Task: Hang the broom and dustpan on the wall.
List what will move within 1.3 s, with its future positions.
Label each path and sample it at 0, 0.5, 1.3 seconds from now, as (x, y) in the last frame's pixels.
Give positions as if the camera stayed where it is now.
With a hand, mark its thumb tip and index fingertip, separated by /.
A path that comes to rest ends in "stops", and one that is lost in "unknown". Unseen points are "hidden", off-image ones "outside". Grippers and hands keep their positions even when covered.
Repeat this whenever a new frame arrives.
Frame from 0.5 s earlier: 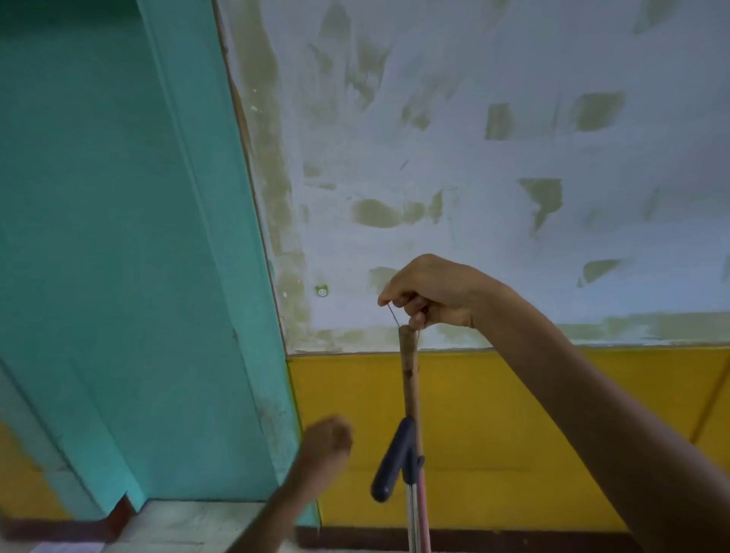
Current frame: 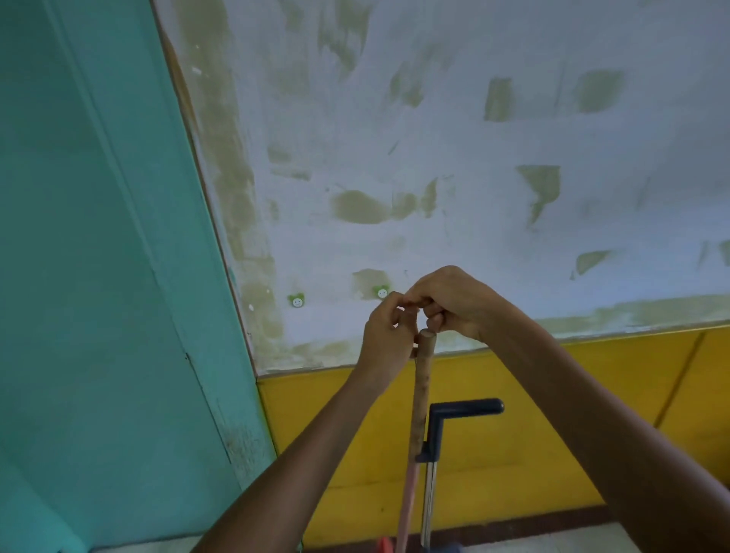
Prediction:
broom with clipped-on dustpan: (420, 439) (413, 373) (389, 381)
left hand: (408, 307)/(420, 308) (399, 288)/(414, 292) (369, 307)/(379, 309)
right hand: (410, 303)/(409, 304) (396, 275)/(408, 278) (389, 300)/(391, 301)

